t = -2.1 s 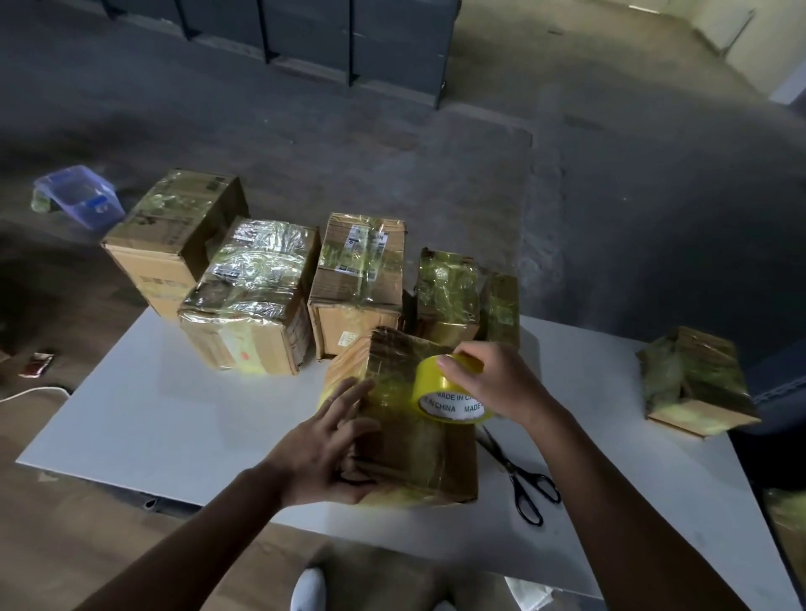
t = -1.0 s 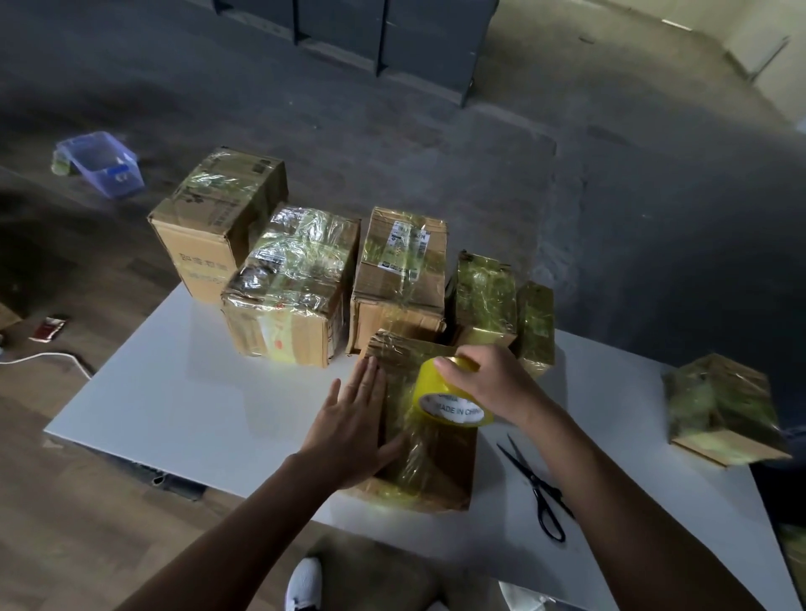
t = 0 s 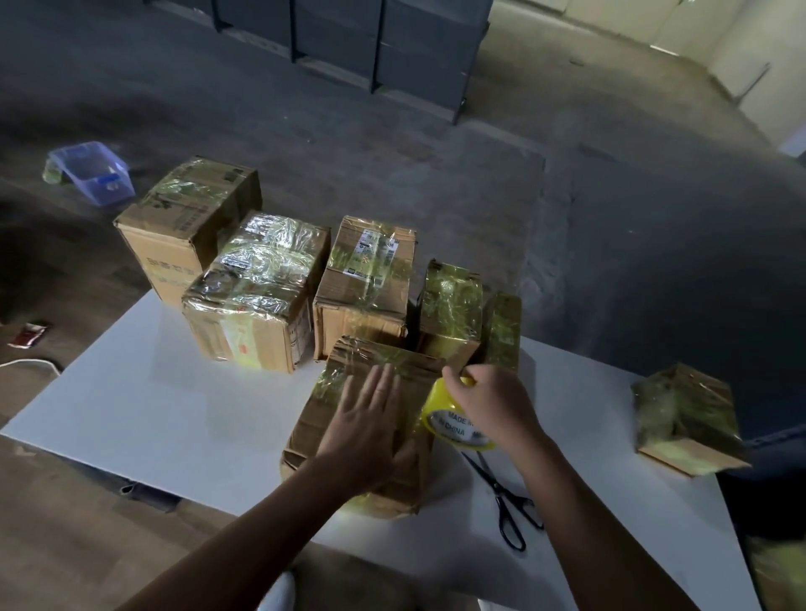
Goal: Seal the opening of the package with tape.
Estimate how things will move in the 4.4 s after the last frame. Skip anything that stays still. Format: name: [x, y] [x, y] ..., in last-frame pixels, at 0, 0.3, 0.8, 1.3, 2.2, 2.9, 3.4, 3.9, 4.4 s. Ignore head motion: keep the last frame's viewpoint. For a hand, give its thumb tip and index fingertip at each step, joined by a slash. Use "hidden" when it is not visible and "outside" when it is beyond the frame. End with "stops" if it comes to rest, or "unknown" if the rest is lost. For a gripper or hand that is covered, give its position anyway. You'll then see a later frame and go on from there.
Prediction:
creased brown cardboard box: [363, 426] [364, 426] [368, 424] [369, 423] [440, 429] [425, 435] [392, 425] stops
yellow tape roll: [458, 416] [455, 412] [469, 436] [469, 437] [514, 397] [474, 396] [465, 397] [457, 389] [492, 432]
left hand: [420, 435]/[396, 368] [427, 449]/[401, 379] [439, 449]/[403, 380] [419, 476]/[436, 445] [417, 520]/[427, 441] [439, 441]/[417, 366] [395, 438]/[375, 367] [436, 426]/[415, 357] [439, 429]/[437, 373]
right hand: [446, 367]/[477, 398] [463, 381]/[466, 406] [466, 409]/[485, 436] [466, 407]/[488, 436] [496, 358]/[536, 387] [460, 355]/[480, 385] [457, 355]/[481, 386] [477, 360]/[480, 388] [485, 401]/[507, 427]

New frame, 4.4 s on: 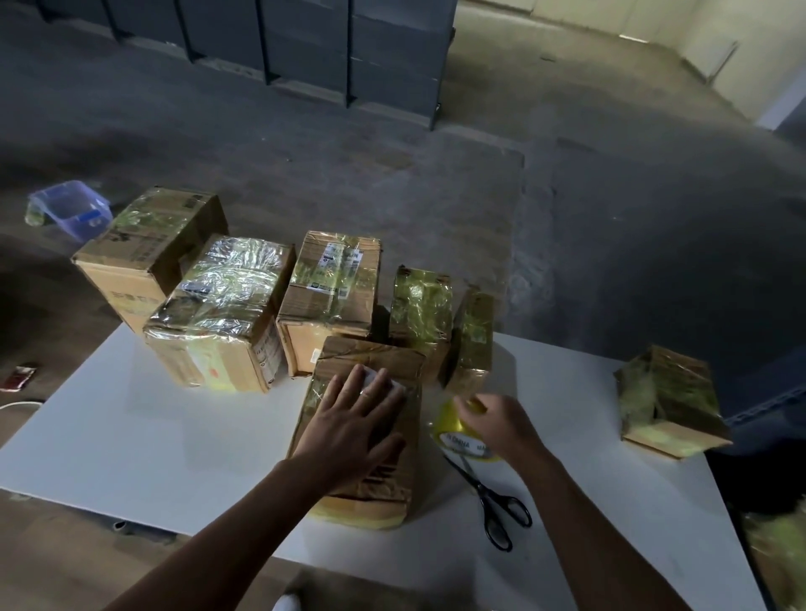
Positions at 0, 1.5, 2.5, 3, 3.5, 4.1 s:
creased brown cardboard box: [359, 431] [365, 441] [343, 449] [354, 441] [354, 438] [346, 435]
yellow tape roll: [463, 432] [392, 395] [334, 393] [382, 403] [423, 412] [419, 408]
left hand: [403, 434]/[400, 378] [340, 508]/[347, 436] [326, 432]/[309, 376] [358, 423]/[337, 369] [363, 428]/[339, 371] [396, 432]/[377, 376]
right hand: [455, 402]/[477, 426] [385, 356]/[400, 378] [327, 361]/[350, 385] [366, 362]/[397, 384] [407, 367]/[435, 392] [427, 379]/[436, 408]

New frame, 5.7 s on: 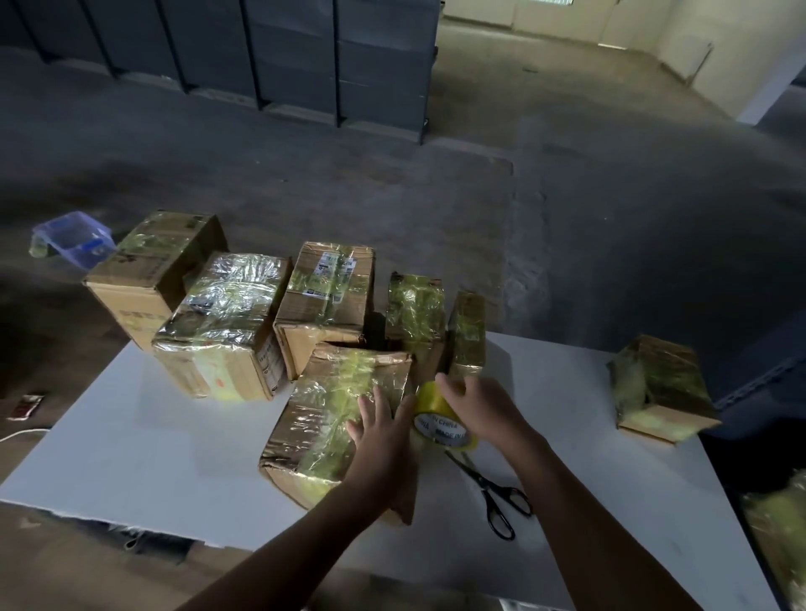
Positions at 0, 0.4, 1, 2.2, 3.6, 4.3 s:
creased brown cardboard box: [338, 428] [372, 436] [362, 438] [407, 458] [403, 449] [387, 442]
yellow tape roll: [442, 416] [418, 388] [425, 412] [451, 420] [524, 443] [482, 472]
left hand: [406, 443]/[411, 386] [381, 419]/[390, 359] [357, 416]/[372, 368] [430, 452]/[410, 392] [474, 475]/[435, 402] [450, 472]/[454, 414]
right hand: [436, 373]/[454, 405] [414, 346]/[422, 366] [423, 371]/[441, 397] [438, 378]/[468, 405] [490, 408]/[522, 426] [462, 440]/[469, 453]

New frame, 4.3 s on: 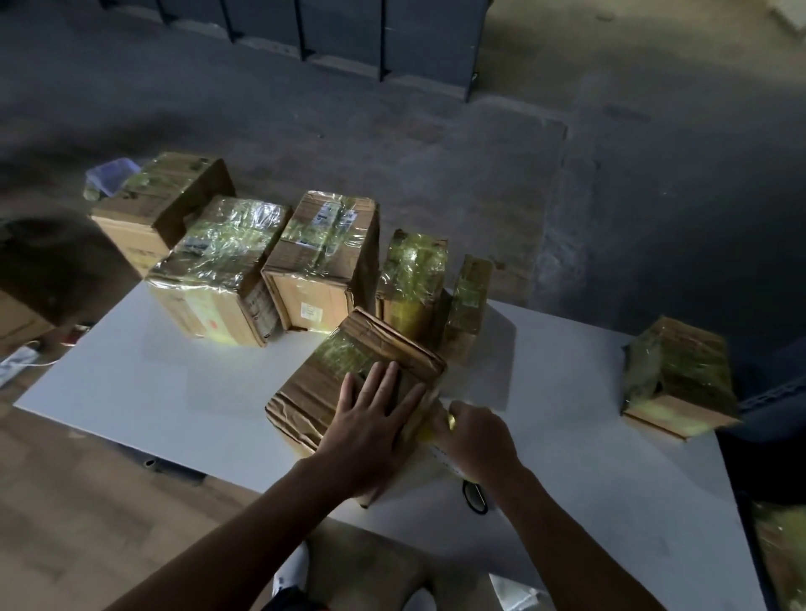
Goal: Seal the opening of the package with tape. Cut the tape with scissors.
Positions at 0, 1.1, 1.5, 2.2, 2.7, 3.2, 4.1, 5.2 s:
creased brown cardboard box: [353, 397] [353, 393] [353, 406] [357, 424] [355, 430] [348, 427] [356, 413] [356, 413]
yellow tape roll: [443, 437] [401, 473] stops
black-handled scissors: [471, 491] [462, 453] [461, 455] [455, 439] [438, 419] [429, 424] [429, 417] [467, 407]
left hand: [416, 434]/[425, 376] [352, 448]/[396, 427] [344, 443]/[380, 437] [371, 458]/[382, 456] [359, 476]/[373, 469] [352, 434]/[358, 414] [338, 409]/[343, 406] [398, 477]/[379, 445]
right hand: [437, 405]/[445, 419] [472, 475]/[479, 461] [476, 466]/[480, 450] [456, 457]/[454, 441] [441, 435]/[432, 418] [438, 439]/[424, 419] [443, 433]/[422, 412] [481, 425]/[465, 407]

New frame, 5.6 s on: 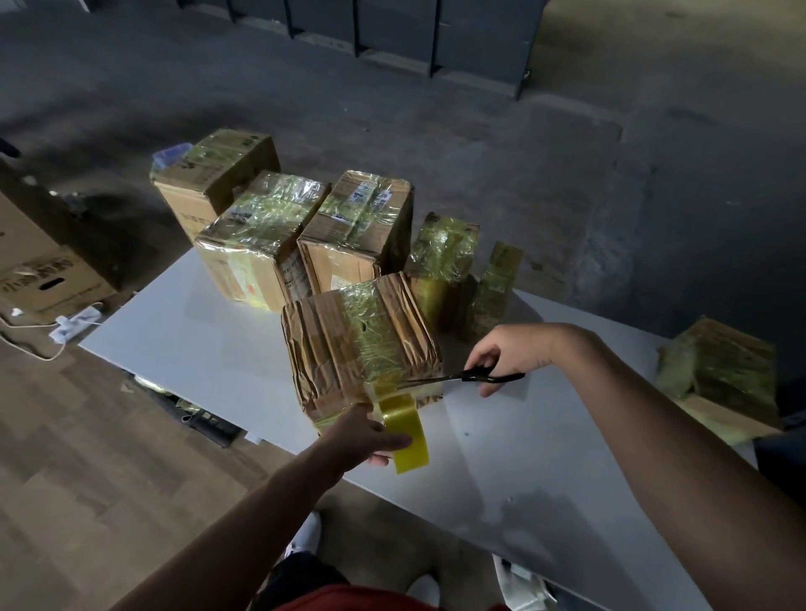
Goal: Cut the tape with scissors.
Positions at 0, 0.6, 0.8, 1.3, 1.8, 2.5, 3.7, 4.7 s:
yellow tape roll: [404, 436] [396, 444] [394, 444] [390, 448] [382, 447] stops
black-handled scissors: [463, 377] [468, 390] [460, 392] [451, 397] [454, 395] [493, 404] [454, 394] [482, 404]
left hand: [408, 442]/[393, 413] [397, 446]/[388, 409] [395, 448]/[391, 409] [390, 454]/[388, 408] [379, 449]/[378, 396] stops
right hand: [474, 393]/[460, 377] [477, 402]/[468, 388] [467, 404]/[462, 393] [454, 414]/[454, 405] [456, 413]/[454, 402] [473, 414]/[474, 411] [442, 410]/[447, 404] [483, 420]/[487, 413]

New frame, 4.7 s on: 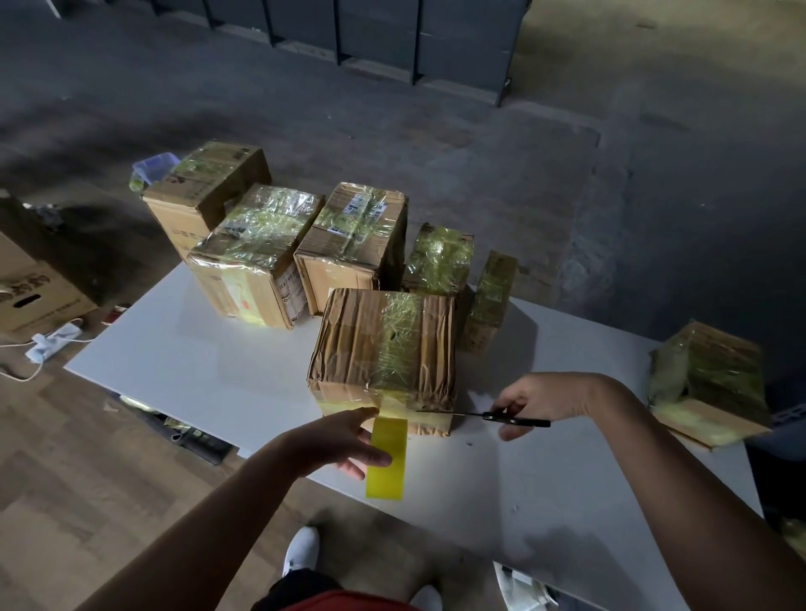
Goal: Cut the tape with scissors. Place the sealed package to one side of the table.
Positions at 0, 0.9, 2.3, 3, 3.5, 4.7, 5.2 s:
creased brown cardboard box: [383, 358] [383, 358] [383, 358] [383, 358] [383, 358] [391, 348] [384, 375]
yellow tape roll: [387, 459] [385, 466] [399, 471] [531, 468] [525, 466] [446, 426] [446, 426]
black-handled scissors: [489, 416] [445, 418] [503, 441] [550, 469] [543, 445] [518, 466] hidden
left hand: [386, 461]/[379, 405] [386, 472]/[382, 412] [401, 476]/[389, 450] [523, 484]/[498, 452] [504, 462]/[467, 443] [388, 409]/[407, 366] [387, 348]/[358, 332]
right hand: [491, 433]/[493, 424] [443, 434]/[458, 430] [487, 459]/[496, 448] [553, 494]/[564, 481] [563, 471]/[559, 460] [424, 355]/[441, 344] [424, 369]/[428, 332]

